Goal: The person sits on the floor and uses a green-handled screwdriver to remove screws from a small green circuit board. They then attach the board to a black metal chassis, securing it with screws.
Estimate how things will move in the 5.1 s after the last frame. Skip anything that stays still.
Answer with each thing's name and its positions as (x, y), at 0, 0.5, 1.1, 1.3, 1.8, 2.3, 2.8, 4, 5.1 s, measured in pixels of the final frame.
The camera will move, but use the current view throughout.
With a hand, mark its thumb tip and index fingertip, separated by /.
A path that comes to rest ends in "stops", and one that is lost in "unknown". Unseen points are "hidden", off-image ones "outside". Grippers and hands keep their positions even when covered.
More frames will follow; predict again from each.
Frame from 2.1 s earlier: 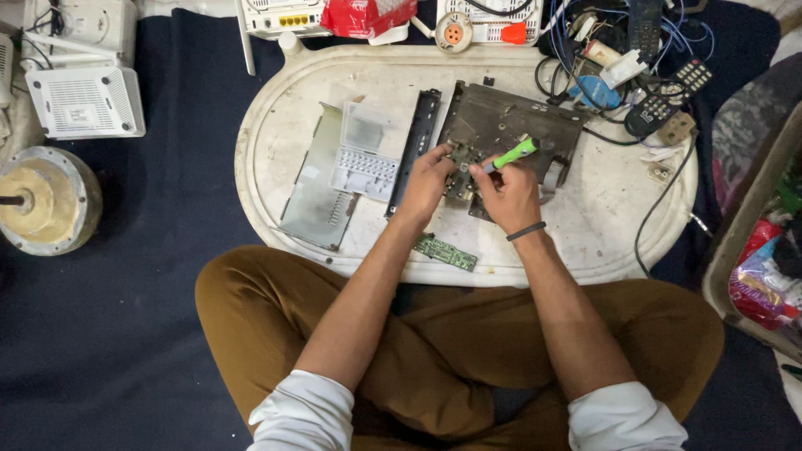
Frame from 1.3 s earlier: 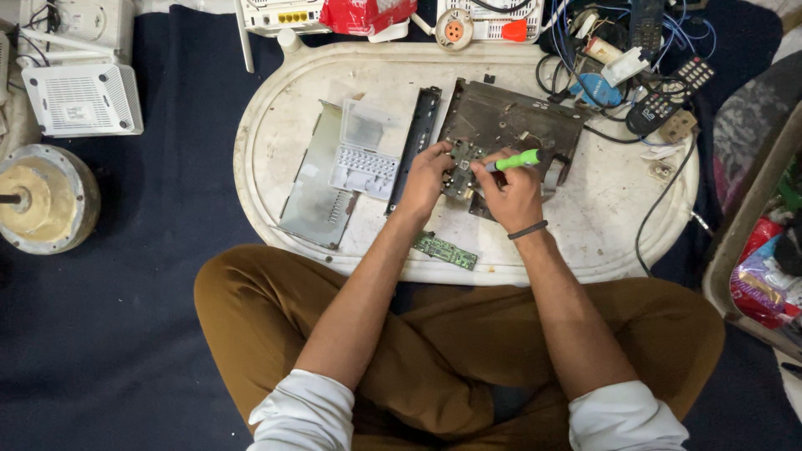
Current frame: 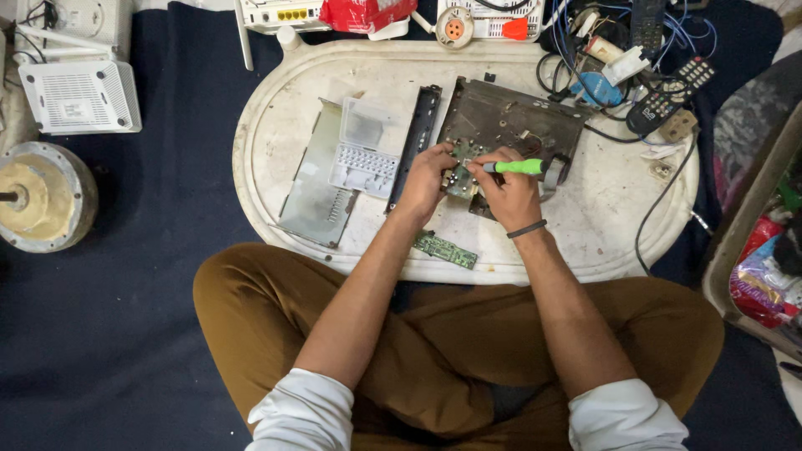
left hand: (451, 161)/(460, 152) (451, 161)/(461, 153) (453, 162)/(460, 155) (453, 161)/(462, 152) (451, 161)/(465, 140) (451, 158)/(463, 135) (452, 159)/(462, 134) (452, 155)/(462, 137) (451, 160)/(467, 140)

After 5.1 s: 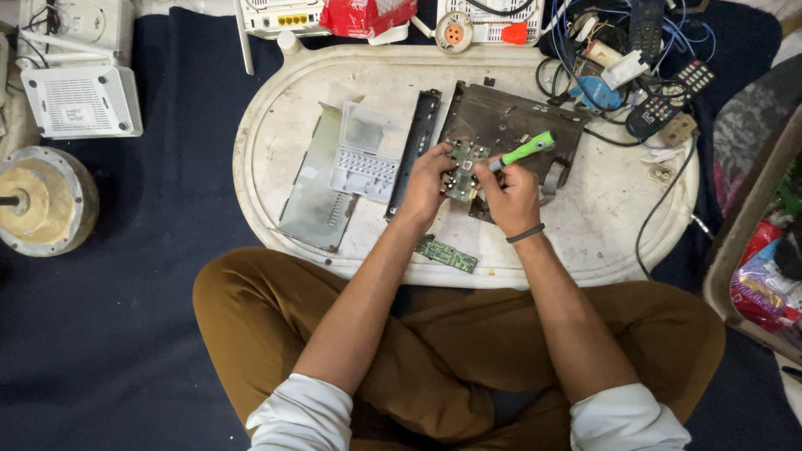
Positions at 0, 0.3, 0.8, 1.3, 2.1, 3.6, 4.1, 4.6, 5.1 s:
green-handled screwdriver: (511, 157) (512, 153) (512, 158) (515, 157) (506, 160) (511, 155) (528, 153) (510, 166) (509, 165)
right hand: (478, 167)/(482, 171) (478, 167)/(483, 171) (478, 166)/(480, 168) (481, 164)/(482, 167) (478, 167)/(486, 166) (479, 163)/(487, 162) (493, 155)/(494, 158) (473, 169)/(479, 166) (470, 171)/(478, 169)

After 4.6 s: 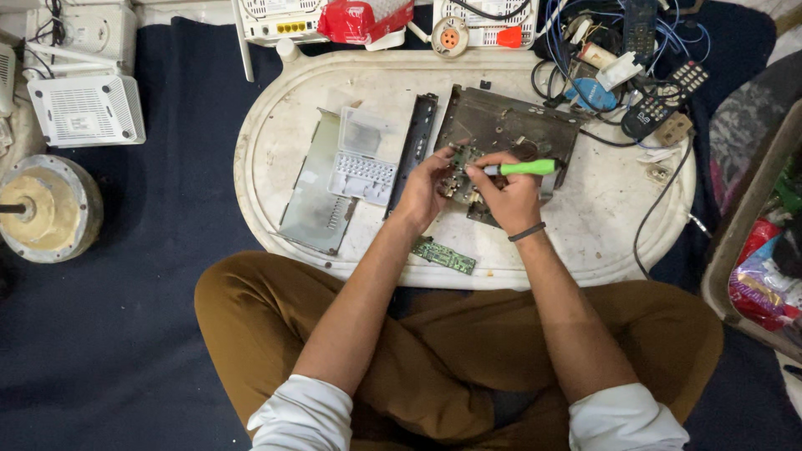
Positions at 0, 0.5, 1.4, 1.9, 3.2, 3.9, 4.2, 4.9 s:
small green rectangular circuit board: (460, 175) (460, 176) (461, 177) (462, 177) (451, 193) stops
left hand: (445, 163)/(467, 142) (447, 162)/(469, 143) (448, 164)/(471, 143) (447, 165)/(471, 144) (443, 199)/(444, 177) (451, 199)/(454, 176) stops

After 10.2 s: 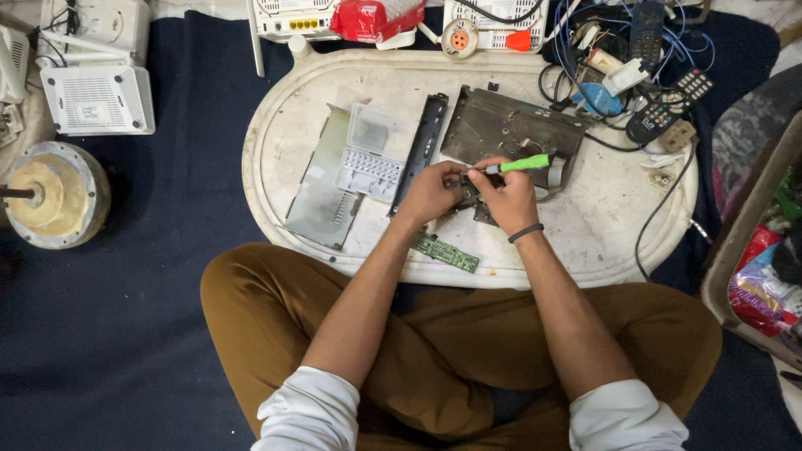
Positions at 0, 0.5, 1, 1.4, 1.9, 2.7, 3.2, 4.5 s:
green-handled screwdriver: (508, 167) (513, 163) (517, 161) (512, 166) (504, 168) (505, 164) (536, 159) (528, 172)
small green rectangular circuit board: (462, 190) (467, 186) (468, 184) (461, 178) (460, 177) (460, 177) (464, 171) (454, 166)
left hand: (463, 195)/(463, 172) (465, 192)/(467, 168) (466, 190)/(468, 164) (468, 186)/(467, 147) (468, 187)/(471, 140) (469, 185)/(472, 140) (457, 169)/(448, 137) (442, 155)/(471, 152)
right hand: (471, 174)/(476, 171) (475, 169)/(481, 168) (478, 166)/(483, 165) (474, 173)/(479, 168) (469, 176)/(474, 169) (470, 177)/(472, 173) (495, 159)/(498, 157) (498, 164)/(490, 157)

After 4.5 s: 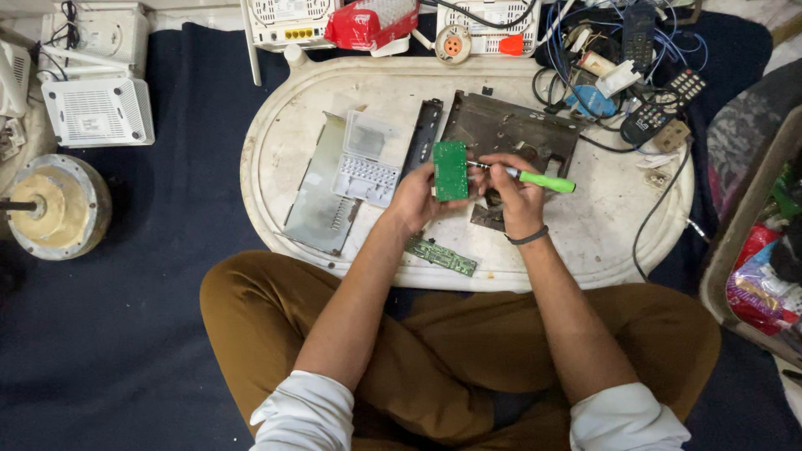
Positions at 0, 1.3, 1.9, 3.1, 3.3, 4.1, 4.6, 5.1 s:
green-handled screwdriver: (524, 175) (522, 189) (523, 183) (523, 174) (522, 168) (524, 171) (522, 169) (540, 170)
left hand: (439, 160)/(467, 157) (439, 141)/(477, 157) (442, 145)/(472, 164) (442, 152)/(469, 175) (442, 147)/(470, 170) (444, 146)/(471, 168) (447, 149)/(469, 174) (441, 151)/(479, 171)
right hand: (494, 168)/(486, 162) (476, 178)/(481, 174) (476, 179)/(479, 175) (480, 183)/(479, 183) (481, 182)/(482, 182) (480, 177)/(481, 175) (480, 179)/(479, 178) (501, 163)/(503, 160)

